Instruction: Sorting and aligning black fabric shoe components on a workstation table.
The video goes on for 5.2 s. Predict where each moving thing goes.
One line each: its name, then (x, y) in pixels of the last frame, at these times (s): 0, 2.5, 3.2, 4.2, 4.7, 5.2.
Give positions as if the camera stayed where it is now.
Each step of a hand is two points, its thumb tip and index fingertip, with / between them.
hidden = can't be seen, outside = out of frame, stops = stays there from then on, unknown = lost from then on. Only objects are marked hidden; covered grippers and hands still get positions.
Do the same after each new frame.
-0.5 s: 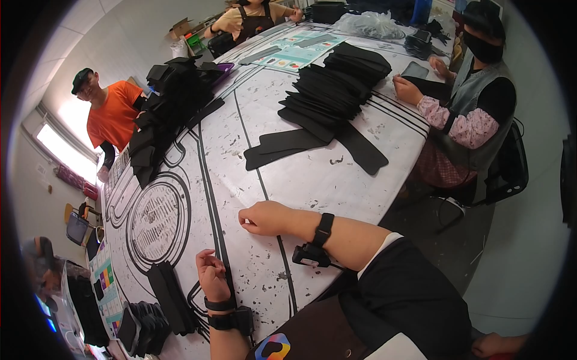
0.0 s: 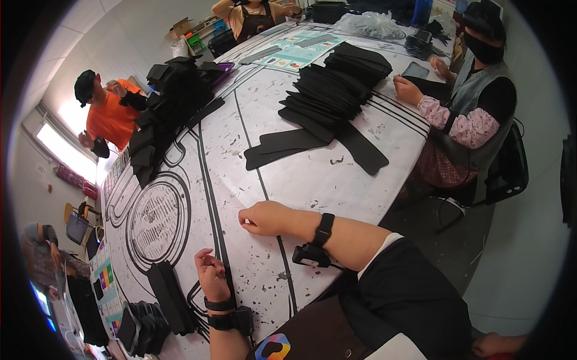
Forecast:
left hand: (217, 268)/(209, 251) (225, 254)/(224, 253) (234, 252)/(232, 251) (218, 257)/(212, 246) (218, 263)/(210, 249) (216, 264)/(207, 247)

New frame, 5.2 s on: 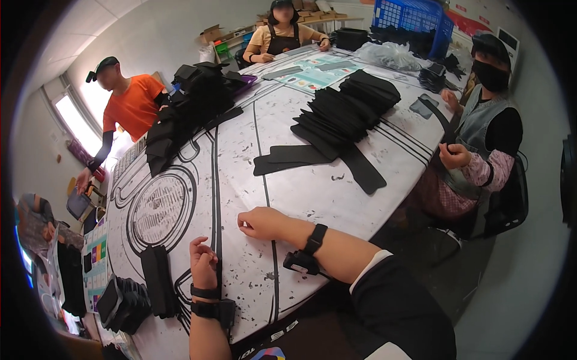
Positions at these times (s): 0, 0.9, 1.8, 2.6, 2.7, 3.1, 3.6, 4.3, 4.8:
left hand: (210, 256)/(205, 239) (208, 249)/(205, 239) (210, 252)/(204, 241) (219, 243)/(217, 237) (219, 243)/(218, 237) (215, 247)/(209, 238) (174, 231)/(155, 217) (155, 219)/(135, 211) (169, 221)/(162, 222)

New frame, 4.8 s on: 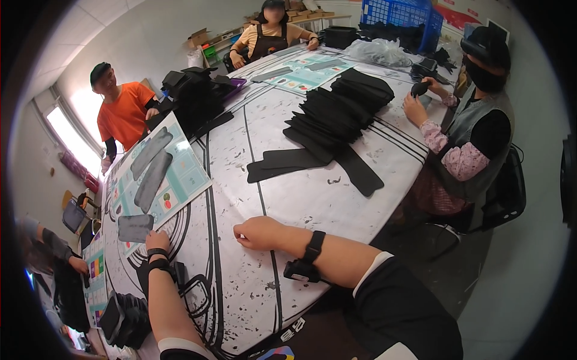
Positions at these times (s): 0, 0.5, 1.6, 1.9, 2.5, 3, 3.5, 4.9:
wide gray glue-coated fabric piece: (135, 228) (181, 223) (245, 281) stops
left hand: (163, 234)/(156, 235) (216, 250)/(207, 233) (214, 312)/(204, 295) (213, 317)/(204, 302) (190, 292)/(190, 288) (191, 293)/(192, 287) (194, 293)/(194, 288) (190, 293)/(189, 287)
right hand: (241, 241)/(242, 238) (240, 240)/(241, 237) (258, 231)/(257, 229) (259, 233)/(256, 232) (256, 233)/(255, 232) (257, 232)/(256, 232) (260, 232)/(260, 230) (259, 238)/(256, 236)

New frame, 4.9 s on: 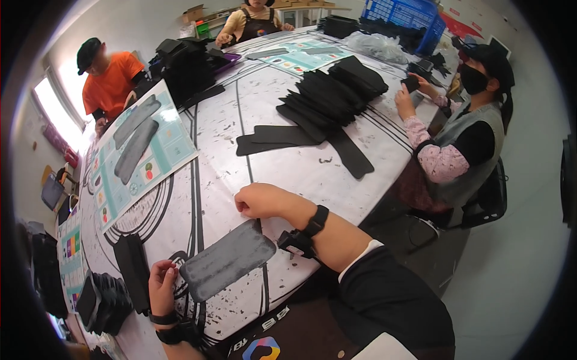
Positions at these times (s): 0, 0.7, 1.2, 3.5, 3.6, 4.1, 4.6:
left hand: (172, 269)/(171, 264) (186, 262)/(186, 255) (174, 270)/(173, 263) (171, 269)/(170, 263) stops
right hand: (248, 213)/(245, 211) (261, 207)/(260, 203) (249, 213)/(247, 210) stops

